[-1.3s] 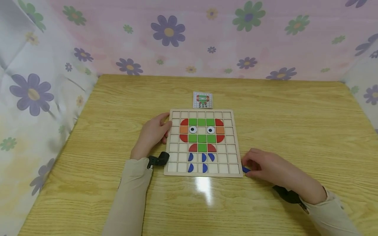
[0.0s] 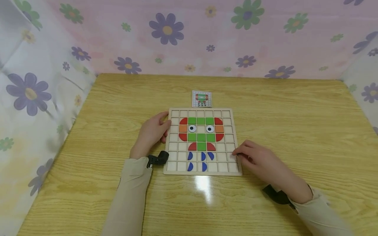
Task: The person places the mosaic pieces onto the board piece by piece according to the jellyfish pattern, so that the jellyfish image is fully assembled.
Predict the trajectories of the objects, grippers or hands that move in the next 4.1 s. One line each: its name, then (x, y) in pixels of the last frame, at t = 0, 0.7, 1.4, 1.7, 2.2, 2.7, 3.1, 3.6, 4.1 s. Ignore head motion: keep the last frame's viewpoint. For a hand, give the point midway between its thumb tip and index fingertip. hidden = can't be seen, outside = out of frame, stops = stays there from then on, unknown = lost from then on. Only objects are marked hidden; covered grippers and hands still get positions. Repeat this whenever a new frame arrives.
blue semicircle mosaic tile: (235, 156) (218, 162) (214, 165) stops
right hand: (239, 157) (220, 162) (215, 165) (215, 165) (215, 165) (216, 168) stops

